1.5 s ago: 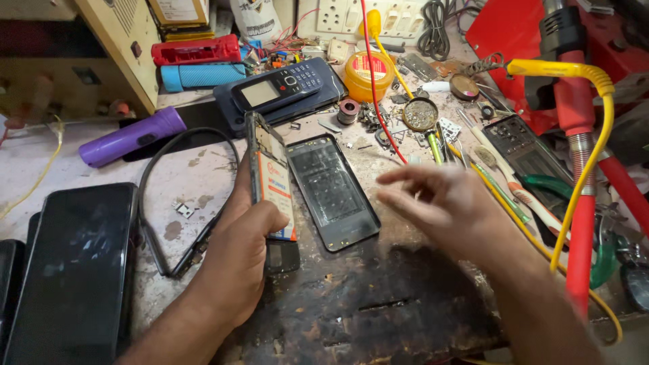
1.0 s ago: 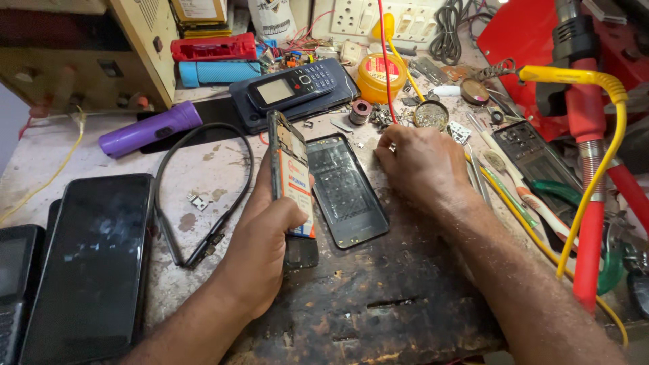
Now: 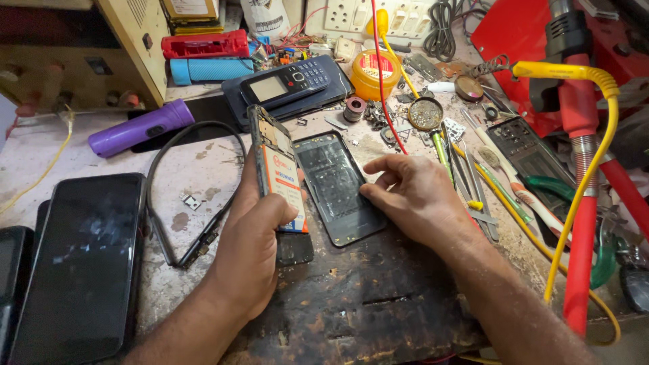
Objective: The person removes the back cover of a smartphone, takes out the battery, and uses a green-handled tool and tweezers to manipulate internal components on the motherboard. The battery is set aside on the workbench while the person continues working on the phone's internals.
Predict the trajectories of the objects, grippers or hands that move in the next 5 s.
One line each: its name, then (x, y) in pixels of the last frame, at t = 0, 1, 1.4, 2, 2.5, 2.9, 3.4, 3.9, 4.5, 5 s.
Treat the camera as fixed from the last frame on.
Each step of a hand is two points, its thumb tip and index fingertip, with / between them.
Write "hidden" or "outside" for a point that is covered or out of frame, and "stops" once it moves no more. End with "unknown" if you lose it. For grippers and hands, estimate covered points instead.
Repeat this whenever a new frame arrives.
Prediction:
opened smartphone body: (281, 185) (266, 178) (261, 173) (219, 158) (274, 181) (270, 182) (270, 180) (281, 185) (279, 178) (300, 191)
black phone back cover: (339, 188) (326, 198) (326, 198) (324, 197) (391, 203) (399, 213) (399, 213) (399, 213) (333, 184) (314, 180)
white and orange phone battery: (285, 190) (270, 183) (266, 178) (226, 162) (277, 185) (274, 186) (273, 183) (284, 188) (283, 183) (303, 194)
silver SIM tray with ejector pin: hidden hidden hidden hidden (328, 167) (328, 167) (326, 170) (302, 154) stops
left hand: (287, 211)/(283, 139) (267, 203)/(270, 138) (260, 200)/(269, 139) (226, 181)/(223, 115) (275, 203)/(276, 137) (274, 206)/(275, 141) (270, 202)/(270, 142) (282, 204)/(284, 141) (277, 202)/(284, 137) (289, 206)/(305, 153)
right hand: (365, 193)/(369, 173) (414, 180)/(415, 174) (445, 156)/(448, 148) (340, 177)/(351, 166) (409, 178)/(412, 173) (340, 174)/(341, 159) (338, 179)/(348, 173) (418, 191)/(428, 185) (346, 196)/(352, 178) (402, 182)/(407, 171)

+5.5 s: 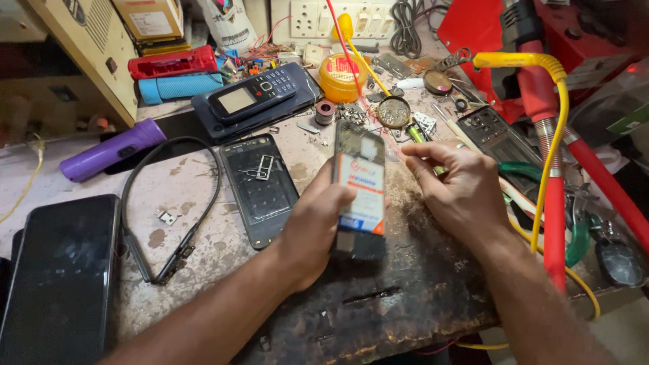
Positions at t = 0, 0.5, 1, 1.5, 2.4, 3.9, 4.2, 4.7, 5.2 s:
opened smartphone body: (360, 193) (376, 170) (374, 174) (376, 173) (370, 166) (369, 168) (369, 165) (375, 168) (374, 181)
white and orange phone battery: (361, 196) (376, 178) (375, 180) (377, 179) (371, 171) (387, 149) (395, 159) (462, 147) (448, 150)
left hand: (351, 192)/(370, 163) (369, 174)/(383, 150) (363, 161)/(387, 142) (361, 160)/(386, 153) (344, 145)/(381, 154) (379, 150)/(390, 156) (384, 157)/(385, 148) (364, 160)/(391, 150) (370, 179)/(376, 166)
right hand: (415, 164)/(412, 155) (402, 153)/(405, 132) (381, 155)/(382, 134) (387, 146)/(388, 138) (369, 204)/(381, 201) (403, 182)/(412, 171) (382, 192)/(411, 163) (460, 153)/(460, 134) (454, 143)/(444, 134)

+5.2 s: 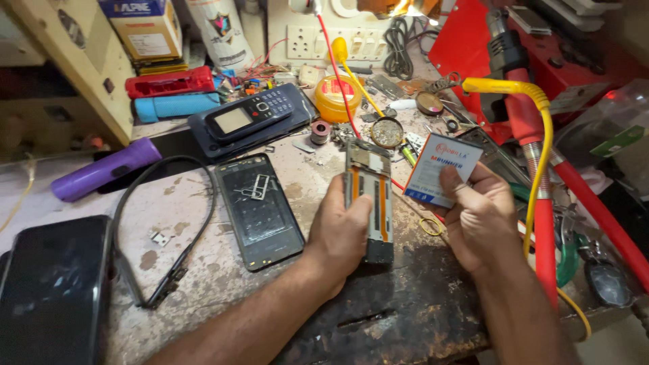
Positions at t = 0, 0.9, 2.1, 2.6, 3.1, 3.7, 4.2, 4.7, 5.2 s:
opened smartphone body: (369, 201) (370, 199) (365, 197) (366, 223) (372, 225) (368, 241) (367, 226) (352, 222) (354, 228)
white and orange phone battery: (442, 171) hidden (253, 202) stops
green-handled screwdriver: (410, 156) (410, 156) (410, 156) (410, 156) (410, 156) (404, 156) (410, 150) (355, 179) (352, 190)
left hand: (365, 199)/(372, 185) (368, 199)/(362, 185) (334, 168)/(367, 175) (313, 202)/(313, 151) (349, 242)/(336, 177) (352, 264)/(326, 151) (349, 264)/(321, 157) (359, 257)/(334, 158) (363, 253)/(346, 168)
right hand: (448, 165)/(438, 156) (237, 209)/(242, 202) (346, 256)/(388, 192) (370, 270)/(406, 197) (424, 173)/(423, 162) (421, 176)/(420, 152) (428, 168)/(430, 139) (353, 202)/(363, 188) (357, 203)/(364, 187)

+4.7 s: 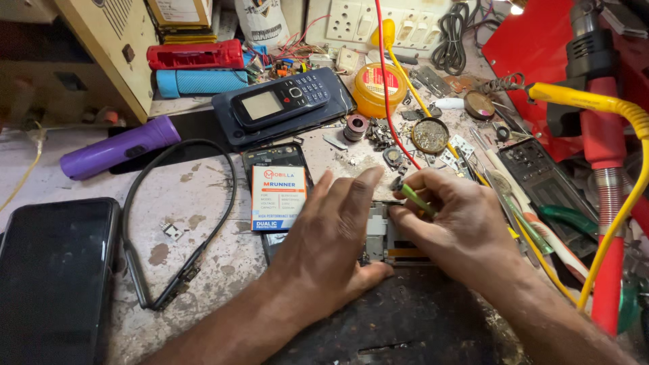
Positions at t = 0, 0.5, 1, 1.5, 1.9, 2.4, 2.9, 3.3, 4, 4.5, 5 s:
opened smartphone body: (390, 235) (394, 244) hidden hidden hidden hidden (405, 238) (400, 237) (418, 233) stops
green-handled screwdriver: (417, 200) (415, 209) (442, 225) (432, 234) (446, 220) (426, 224) (440, 207) (427, 203) (504, 229) (448, 244) (447, 245)
left hand: (393, 275)/(381, 163) (401, 273)/(397, 178) (409, 267)/(426, 208) (406, 257)/(423, 218) (410, 261)/(424, 218) (410, 257)/(413, 217) (412, 277)/(403, 195) (407, 279)/(389, 188) (368, 205)/(373, 167) (354, 194)/(385, 155) (350, 203)/(385, 152)
right hand: (392, 212)/(404, 196) (399, 215)/(408, 198) (422, 222)/(443, 211) (418, 216)/(439, 205) (422, 217)/(448, 203) (412, 218)/(435, 192) (416, 211)/(420, 196) (408, 211)/(416, 188) (481, 228)/(466, 214) (431, 241)/(433, 232) (430, 242)/(435, 232)

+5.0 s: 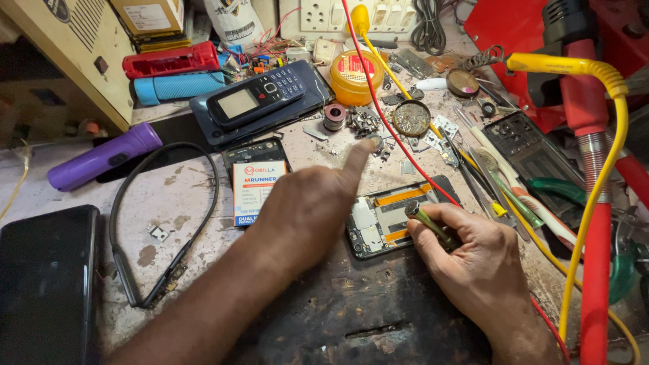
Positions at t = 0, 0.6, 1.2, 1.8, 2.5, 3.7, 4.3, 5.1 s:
opened smartphone body: (401, 216) (401, 216) (401, 216) (403, 216) (414, 215) (411, 212) (406, 213) (412, 214)
green-handled screwdriver: (433, 227) (435, 227) (471, 199) (473, 205) (442, 223) stops
left hand: (332, 192)/(362, 138) (349, 188)/(350, 144) (340, 213)/(341, 203) (372, 237)/(376, 226) (384, 238)/(364, 238) (375, 235)/(375, 231) (383, 240)/(371, 230) (377, 234)/(370, 228)
right hand: (414, 224)/(419, 215) (416, 227)/(422, 218) (467, 203)/(488, 172) (465, 218)/(505, 174) (423, 232)/(429, 189) (426, 230)/(429, 188) (427, 230)/(428, 190) (428, 228)/(432, 193)

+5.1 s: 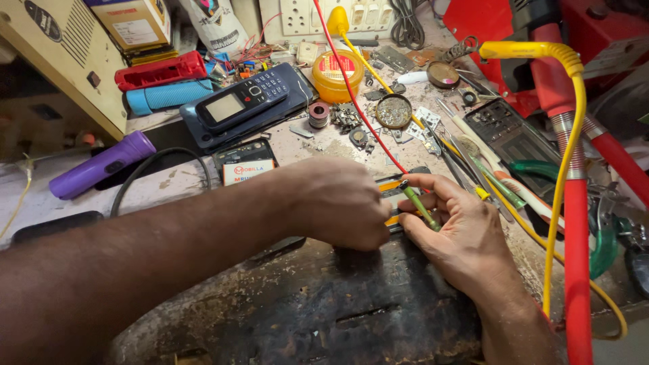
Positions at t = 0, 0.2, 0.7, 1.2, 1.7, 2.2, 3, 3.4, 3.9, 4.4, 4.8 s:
opened smartphone body: (391, 205) (393, 202) (385, 205) (382, 207) (371, 209) (375, 199) (380, 197) (370, 204) (370, 203) (373, 203) (374, 211)
green-handled screwdriver: (420, 206) (419, 205) (419, 207) (423, 202) (394, 218) (407, 217) (416, 213) (416, 206) (415, 210) (413, 140) (411, 93)
left hand: (356, 225)/(350, 220) (353, 234)/(341, 227) (358, 237)/(356, 222) (340, 213)/(341, 200) (349, 257)/(324, 196) (353, 257)/(334, 212) (363, 252)/(341, 219) (361, 247)/(327, 195) (354, 248)/(313, 172) (345, 242)/(303, 159) (353, 258)/(319, 182)
right hand: (404, 216)/(408, 183) (405, 216)/(408, 182) (405, 218)/(410, 184) (401, 213)/(407, 187) (368, 233)/(370, 209) (374, 235)/(390, 210) (386, 232)/(405, 228) (401, 218)/(395, 215) (394, 219)/(399, 212) (401, 164)/(404, 145) (408, 107)/(419, 42)

